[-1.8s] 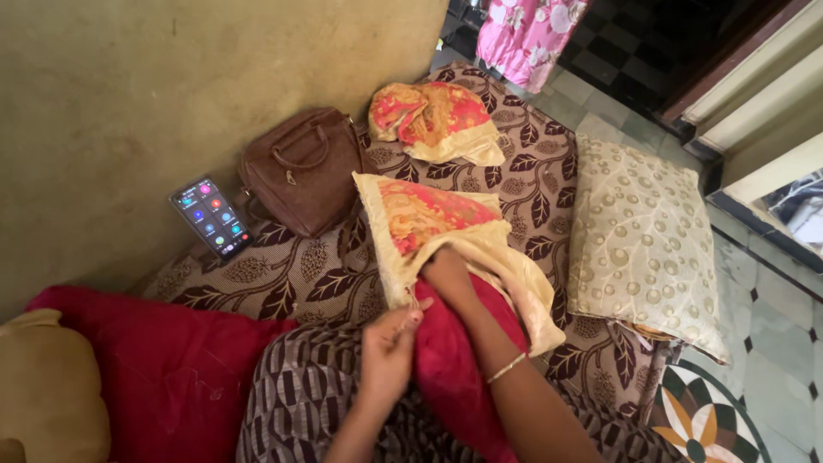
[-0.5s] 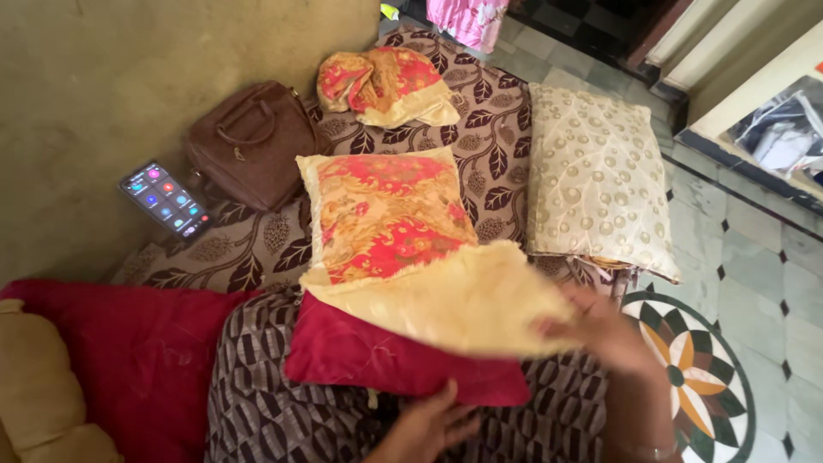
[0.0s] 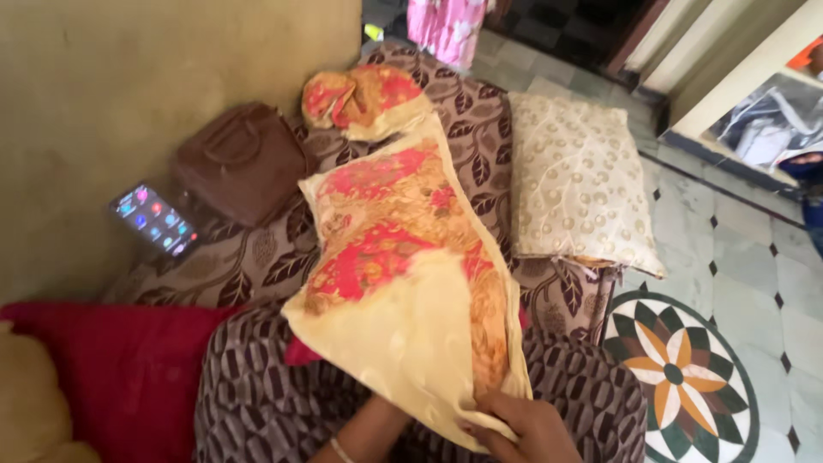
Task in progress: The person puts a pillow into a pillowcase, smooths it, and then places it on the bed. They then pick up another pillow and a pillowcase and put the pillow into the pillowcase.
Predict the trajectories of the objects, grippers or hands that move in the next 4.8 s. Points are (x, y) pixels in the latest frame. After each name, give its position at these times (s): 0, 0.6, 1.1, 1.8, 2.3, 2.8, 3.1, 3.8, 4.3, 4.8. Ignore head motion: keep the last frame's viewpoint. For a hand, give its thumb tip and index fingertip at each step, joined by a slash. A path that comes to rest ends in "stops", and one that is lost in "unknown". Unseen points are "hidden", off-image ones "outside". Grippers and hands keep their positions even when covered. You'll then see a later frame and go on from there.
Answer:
cream and red floral pillowcase: (405, 270) (409, 270) (406, 250) (436, 176) (401, 262) (410, 264) (411, 262) (373, 280) (369, 289) (421, 263)
small red pillow: (304, 350) (307, 277) (346, 267) (552, 207) (504, 332) (442, 341) (428, 345) (302, 337) (374, 365) (395, 353)
left hand: (442, 311)/(458, 311) (463, 317)/(468, 325) (398, 291)/(403, 298) (518, 201)/(517, 177) (466, 303)/(462, 280) (431, 390)/(413, 351) (411, 385)/(399, 379) (408, 342)/(397, 321) (488, 328)/(479, 329) (539, 287)/(530, 306)
right hand: (476, 423)/(477, 411) (458, 412)/(455, 370) (483, 309)/(500, 269) (450, 343)/(468, 319) (456, 399)/(442, 403) (632, 323)/(622, 308) (603, 285)/(593, 271) (544, 387)/(542, 389) (435, 372)/(432, 342) (479, 296)/(487, 270)

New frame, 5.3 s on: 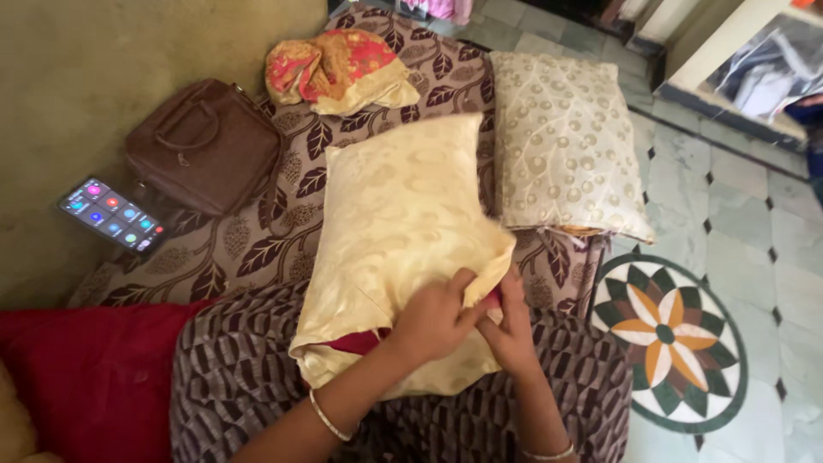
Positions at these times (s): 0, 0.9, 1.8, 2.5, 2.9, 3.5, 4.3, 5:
cream and red floral pillowcase: (401, 238) (400, 254) (413, 273) (410, 282) (413, 278) (407, 273) (402, 273) (412, 281)
small red pillow: (358, 342) (365, 334) (403, 359) (466, 337) (502, 325) (444, 356) (350, 355) (378, 377)
left hand: (489, 303)/(467, 286) (483, 302)/(488, 269) (525, 343)/(531, 328) (492, 342)/(496, 336) (491, 300)/(491, 305) (512, 292)/(515, 285) (491, 349)/(487, 343) (492, 414)/(491, 397)
right hand: (472, 322)/(489, 263) (545, 336)/(536, 339) outside (574, 455)/(562, 422) (505, 342)/(524, 326) (494, 320)/(496, 310) (493, 337)/(499, 321) (514, 337)/(514, 335)

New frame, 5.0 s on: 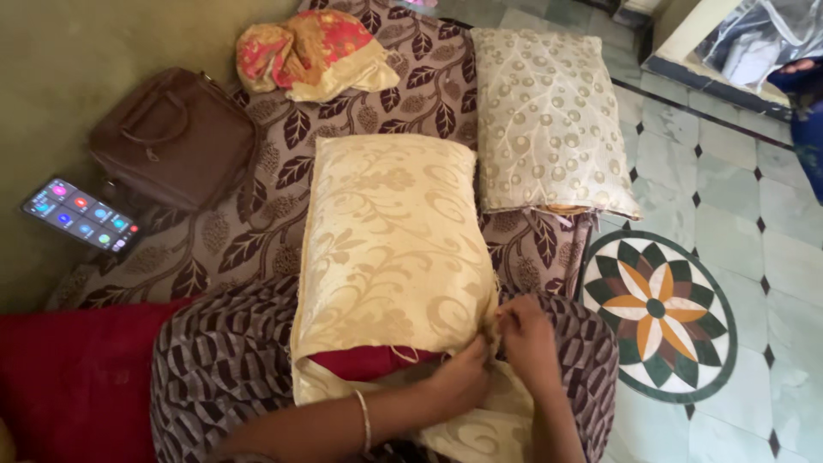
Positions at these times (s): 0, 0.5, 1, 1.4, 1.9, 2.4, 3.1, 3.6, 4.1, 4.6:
cream and red floral pillowcase: (396, 264) (391, 258) (389, 269) (388, 266) (392, 249) (392, 239) (389, 248) (383, 246) (391, 236) (399, 222)
small red pillow: (366, 361) (369, 353) (369, 353) (368, 345) hidden hidden hidden hidden hidden hidden
left hand: (482, 390)/(481, 374) (460, 414)/(462, 407) (342, 400)/(343, 387) (311, 373)/(307, 357) (276, 284)/(290, 294) (307, 277)/(306, 286) (301, 285)/(314, 294) (299, 354)/(306, 337) (327, 288)/(333, 276) (326, 255)/(324, 244)
right hand: (500, 314)/(500, 311) (461, 334)/(476, 309) (505, 401)/(501, 372) (575, 379)/(562, 360) (489, 209)/(493, 218) (466, 207)/(473, 220) (395, 329)/(396, 315) (359, 369)/(355, 306) (378, 342)/(390, 280) (400, 324)/(405, 279)

